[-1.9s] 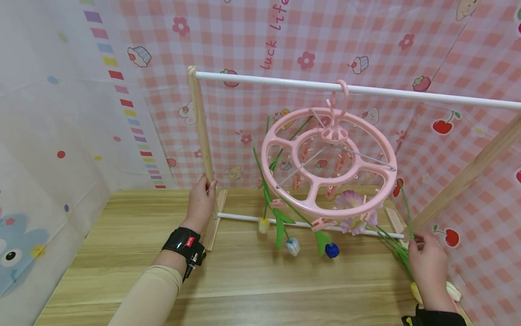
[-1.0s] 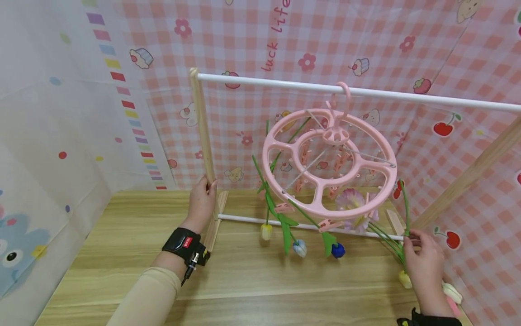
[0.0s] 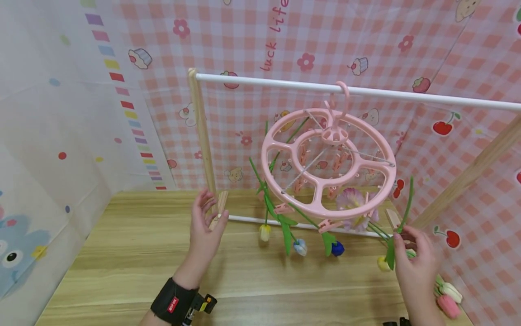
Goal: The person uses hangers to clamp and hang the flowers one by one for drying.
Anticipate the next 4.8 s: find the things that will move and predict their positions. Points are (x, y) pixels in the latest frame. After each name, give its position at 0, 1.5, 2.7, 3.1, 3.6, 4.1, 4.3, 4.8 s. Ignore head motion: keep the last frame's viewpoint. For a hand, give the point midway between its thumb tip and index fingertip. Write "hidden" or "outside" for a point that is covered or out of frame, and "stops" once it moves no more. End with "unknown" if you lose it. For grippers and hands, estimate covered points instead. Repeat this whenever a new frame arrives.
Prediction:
yellow-orange tulip: (398, 233) (278, 251) (273, 252) (266, 250) (263, 250) stops
left hand: (218, 198) (260, 241) (260, 244) (253, 240) (249, 239) stops
right hand: (390, 228) (286, 251) (283, 255) (295, 256) (415, 200) (412, 159) (393, 154) (373, 158)

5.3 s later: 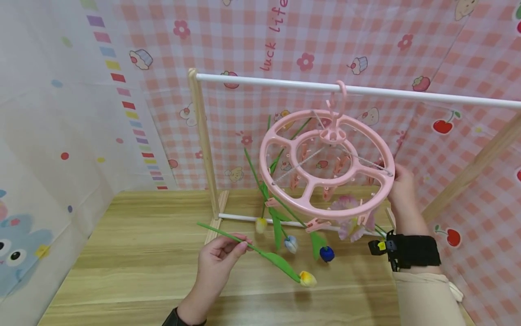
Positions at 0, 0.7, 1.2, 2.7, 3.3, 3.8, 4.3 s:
yellow-orange tulip: (260, 252) (261, 253) (261, 254) (259, 252) (258, 249) (256, 249) (256, 242)
right hand: (371, 166) (369, 189) (356, 203) (282, 218) (288, 215) (291, 217) (292, 221)

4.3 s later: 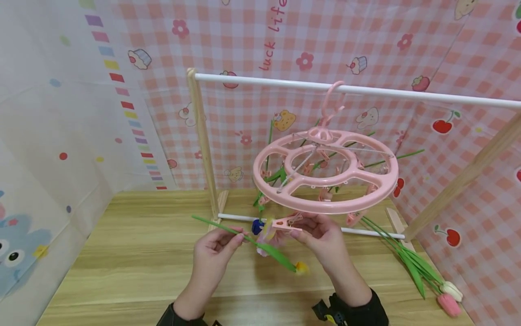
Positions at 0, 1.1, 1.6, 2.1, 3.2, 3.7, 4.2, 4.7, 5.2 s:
yellow-orange tulip: (255, 243) (264, 232) (264, 231) (264, 232) (265, 230) (272, 224) (282, 223) (292, 225) (339, 228)
left hand: (241, 231) (253, 220) (255, 219) (256, 220) (256, 218) (250, 216) (247, 214) (246, 214) (233, 207)

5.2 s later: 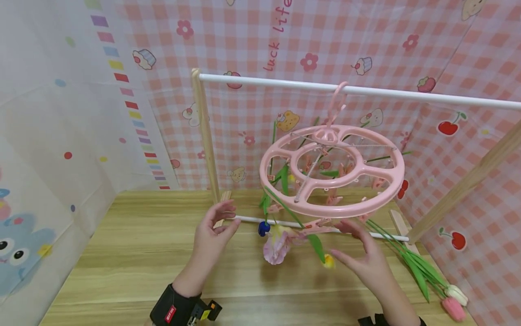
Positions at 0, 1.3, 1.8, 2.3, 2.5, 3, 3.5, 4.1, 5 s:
pink tulip: (416, 264) (416, 264) (416, 264) (406, 259) (405, 261) (402, 263) (401, 269) (406, 270) (396, 258)
left hand: (236, 208) (211, 182) (212, 173) stops
right hand: (332, 233) (405, 259) (404, 262) (400, 259) (398, 259) (395, 259) (392, 264) (396, 262) (388, 253)

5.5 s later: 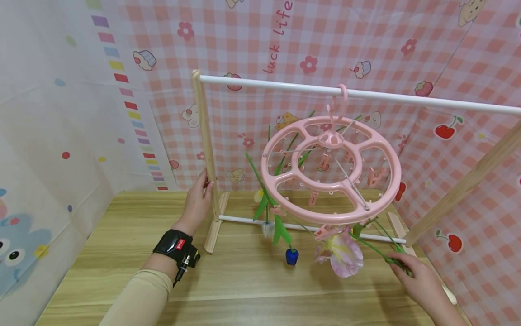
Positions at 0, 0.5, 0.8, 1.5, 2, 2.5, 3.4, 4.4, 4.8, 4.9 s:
pink tulip: (391, 260) (384, 257) (381, 256) (366, 256) (328, 259) (290, 259) (280, 257) (269, 254) stops
left hand: (214, 175) (214, 174) (212, 173) (220, 195) (252, 220) (265, 237) (257, 235) (254, 237) stops
right hand: (380, 254) (373, 252) (371, 251) (356, 253) (320, 256) (288, 259) (284, 259) (339, 240) (360, 214) (358, 214)

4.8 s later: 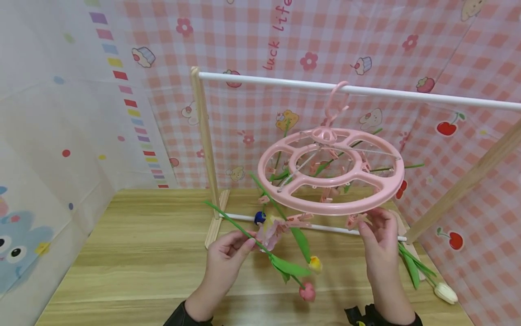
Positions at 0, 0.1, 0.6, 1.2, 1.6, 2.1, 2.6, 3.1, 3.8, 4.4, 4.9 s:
pink tulip: (268, 253) (268, 252) (269, 254) (272, 253) (271, 246) (271, 242) (270, 241) (274, 237) (277, 235) stops
left hand: (253, 235) (253, 236) (255, 237) (257, 236) (257, 231) (257, 225) (255, 223) (259, 220) (264, 219) stops
right hand: (360, 212) (358, 212) (354, 215) (322, 222) (304, 221) (300, 217) (302, 216) (299, 221) stops

